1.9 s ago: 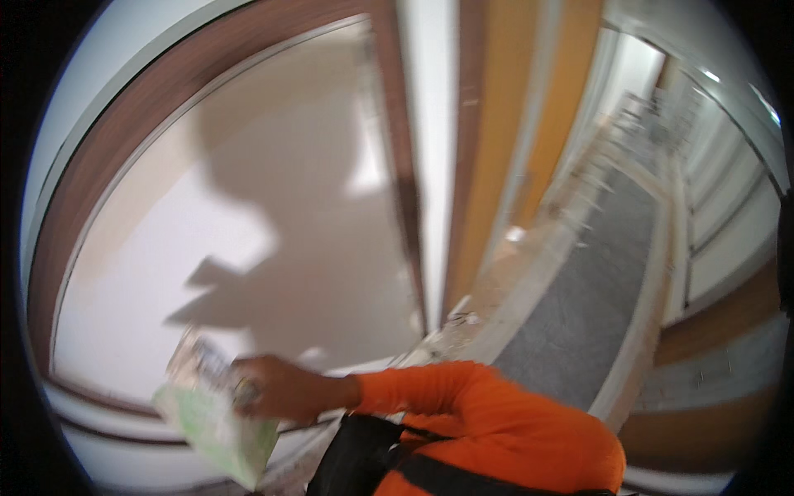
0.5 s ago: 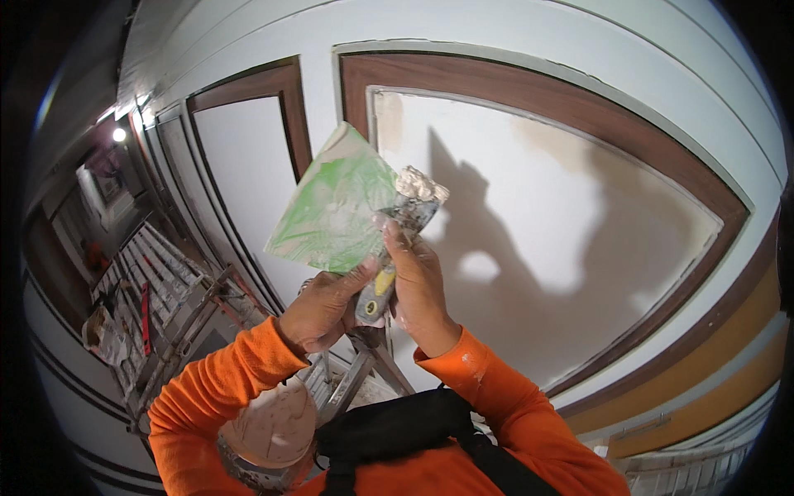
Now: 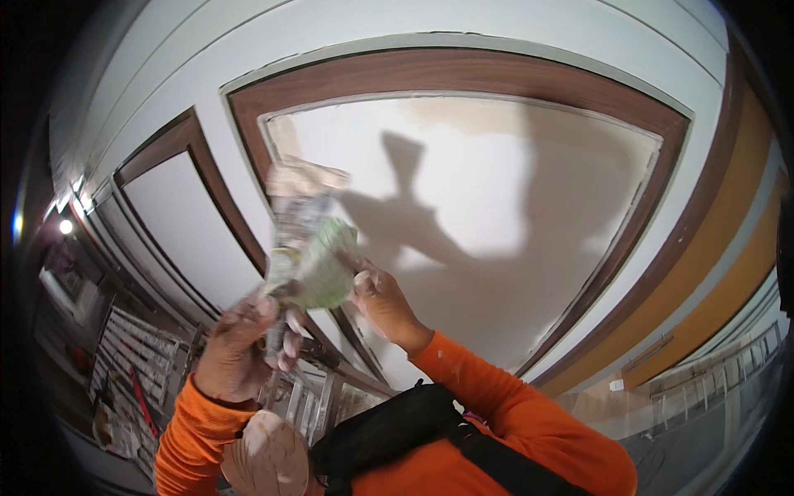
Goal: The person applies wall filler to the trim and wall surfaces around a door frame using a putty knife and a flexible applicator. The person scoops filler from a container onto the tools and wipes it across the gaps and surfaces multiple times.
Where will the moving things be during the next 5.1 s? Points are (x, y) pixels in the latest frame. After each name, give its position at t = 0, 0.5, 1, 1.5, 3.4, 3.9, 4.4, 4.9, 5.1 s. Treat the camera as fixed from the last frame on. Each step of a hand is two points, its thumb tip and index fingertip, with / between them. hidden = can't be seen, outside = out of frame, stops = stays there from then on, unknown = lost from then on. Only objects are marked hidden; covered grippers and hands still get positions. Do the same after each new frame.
green plastic applicator: (325, 263) (421, 231) (388, 255) (338, 254) (477, 126) (457, 191) (470, 142) (342, 157) (443, 153)
putty knife with grey-yellow handle: (288, 254) (250, 260) (246, 278) (261, 278) (225, 339) (223, 350) stops
left hand: (268, 297)/(292, 294) (241, 269)/(250, 277) (227, 288)/(254, 285) (241, 283)/(266, 265) (223, 346)/(232, 353) stops
right hand: (356, 276)/(337, 259) (435, 245)/(432, 226) (410, 266)/(403, 252) (368, 278)/(345, 246) (466, 160)/(436, 139) (453, 208)/(436, 173) (438, 154)/(475, 119) (332, 184)/(345, 137) (420, 183)/(446, 141)

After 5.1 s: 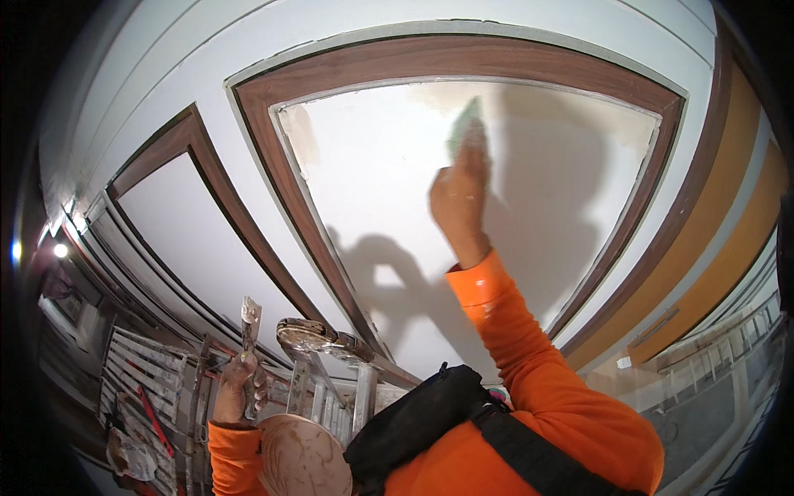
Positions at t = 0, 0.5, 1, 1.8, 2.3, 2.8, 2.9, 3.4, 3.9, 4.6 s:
green plastic applicator: (468, 136) (407, 134) (528, 125) (468, 109) (434, 133) (445, 109) (445, 114) (447, 110) (442, 114) (442, 183)
left hand: (249, 358)/(254, 365) (252, 356)/(259, 364) (249, 358)/(257, 361) (256, 357)/(262, 363) (254, 358)/(263, 364) (259, 358)/(267, 367) (259, 358)/(267, 366) (263, 359)/(269, 367) (265, 361)/(272, 370) (265, 364)/(269, 374)
right hand: (445, 166)/(470, 124) (386, 159)/(392, 118) (511, 150)/(532, 118) (450, 142)/(468, 96) (426, 165)/(401, 137) (437, 143)/(412, 120) (437, 145)/(413, 121) (438, 140)/(412, 117) (435, 146)/(410, 121) (426, 204)/(411, 172)

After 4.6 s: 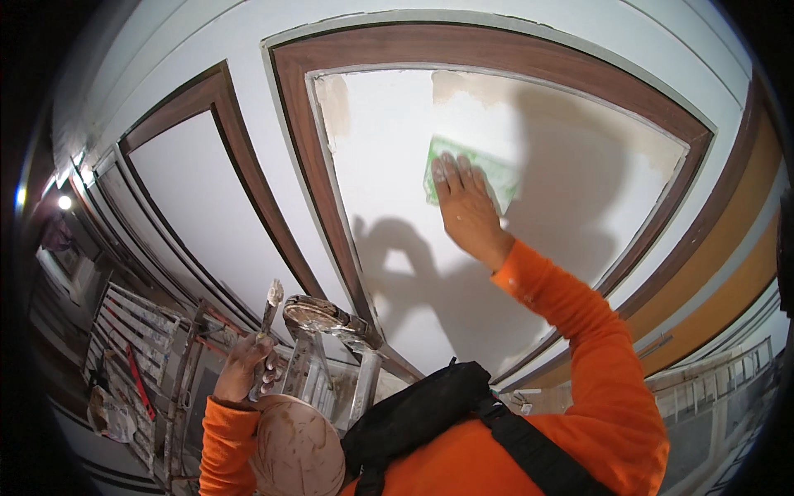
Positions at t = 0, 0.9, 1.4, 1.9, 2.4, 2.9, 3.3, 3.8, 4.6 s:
green plastic applicator: (471, 176) (381, 128) (440, 116) (520, 130) (420, 126) (493, 109) (502, 92) (493, 115) (492, 110)
right hand: (453, 195)/(442, 161) (366, 153)/(387, 107) (403, 120)/(433, 89) (493, 150)/(525, 117) (415, 158)/(411, 116) (480, 134)/(460, 107) (485, 119)/(465, 90) (484, 141)/(463, 115) (478, 132)/(460, 103)

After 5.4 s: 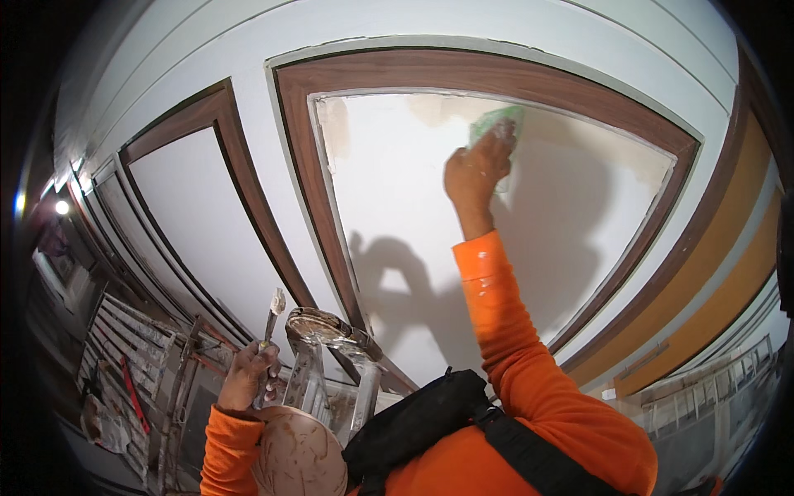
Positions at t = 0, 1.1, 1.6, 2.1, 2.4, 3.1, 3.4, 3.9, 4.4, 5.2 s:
green plastic applicator: (496, 139) (444, 152) (478, 133) (418, 140) (439, 126) (519, 146) (427, 128) (355, 189) (268, 183) (259, 221)
putty knife with grey-yellow handle: (267, 342) (258, 336) (260, 338) (260, 336) (267, 338) (267, 339) (264, 339) (241, 326) (210, 320) (180, 322)
left hand: (272, 350)/(273, 359) (263, 346)/(266, 352) (266, 347)/(268, 353) (264, 347)/(266, 353) (271, 347)/(272, 354) (271, 349)/(273, 355) (268, 346)/(272, 354) (234, 329)/(261, 328) (204, 315)/(236, 327) (175, 324)/(207, 338)
right hand: (463, 150)/(503, 123) (425, 181)/(448, 141) (446, 150)/(484, 120) (395, 171)/(419, 124) (404, 137)/(452, 109) (500, 160)/(527, 131) (399, 147)/(428, 110) (376, 164)/(365, 157) (306, 176)/(294, 148) (285, 211)/(275, 194)

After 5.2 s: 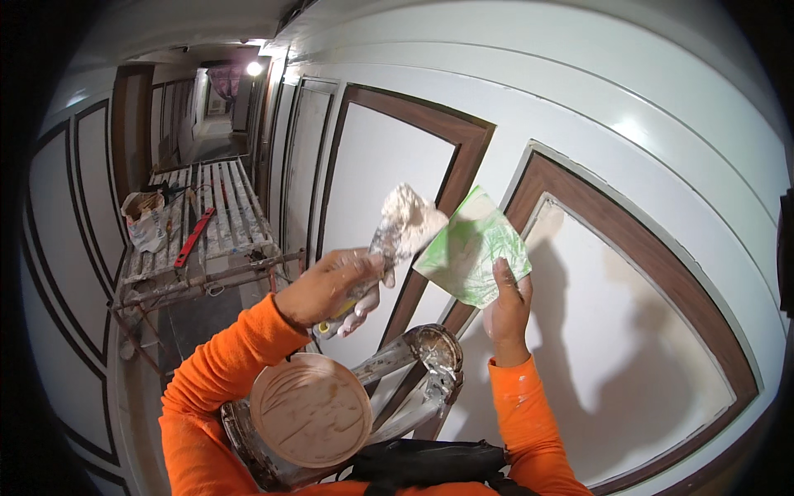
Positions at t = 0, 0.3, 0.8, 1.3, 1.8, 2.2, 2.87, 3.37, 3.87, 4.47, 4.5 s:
green plastic applicator: (474, 250) (484, 236) (450, 284) (481, 279) (463, 281) (481, 276) (495, 309) (610, 302) (573, 255) (571, 240) (571, 240)
putty knife with grey-yellow handle: (381, 258) (395, 279) (392, 262) (391, 262) (388, 260) (390, 272) (387, 280) (384, 301) (385, 304) (391, 311) (391, 312)
left hand: (379, 256)/(387, 287) (392, 279)/(392, 307) (389, 263)/(393, 294) (386, 272)/(400, 283) (387, 272)/(400, 285) (384, 283)/(393, 298) (381, 289)/(393, 296) (378, 303)/(393, 308) (380, 311)/(395, 312) (387, 321)/(402, 322) (386, 321)/(402, 322)
right hand: (500, 261)/(496, 243) (502, 258)/(500, 232) (466, 291)/(460, 275) (510, 283)/(503, 262) (501, 277)/(493, 257) (507, 264)/(496, 251) (514, 305)/(505, 288) (594, 324)/(596, 299) (545, 272)/(540, 243) (545, 255)/(541, 226) (545, 254)/(540, 226)

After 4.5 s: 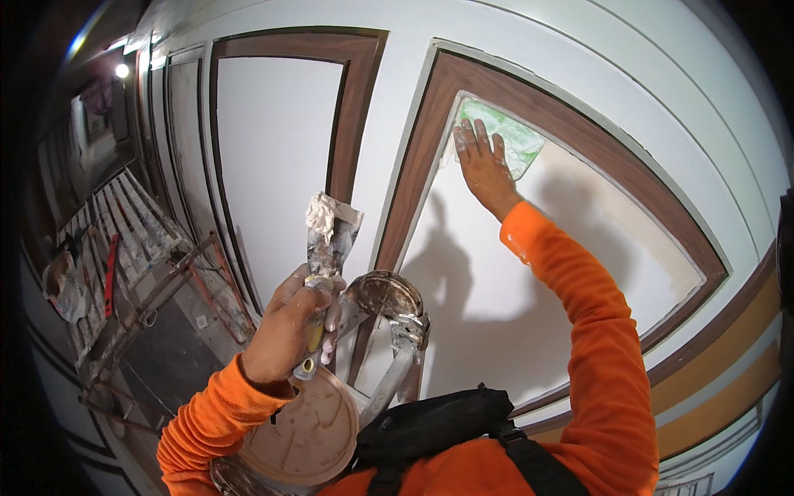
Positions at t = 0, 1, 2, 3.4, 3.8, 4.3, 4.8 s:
green plastic applicator: (499, 139) (497, 146) (498, 138) (480, 188) (492, 136) (493, 144) (461, 221)
putty knife with grey-yellow handle: (323, 281) (333, 291) (332, 292) (331, 292) (334, 292) (335, 292) (324, 284)
left hand: (322, 296)/(339, 287) (333, 310)/(352, 296) (337, 310)/(351, 301) (334, 309)/(347, 296) (337, 310)/(353, 296) (335, 312)/(352, 295) (328, 297)/(342, 290)
right hand: (472, 158)/(461, 129) (465, 160)/(461, 131) (467, 152)/(464, 125) (459, 191)/(448, 172) (463, 140)/(459, 116) (458, 151)/(455, 132) (470, 216)/(461, 195)

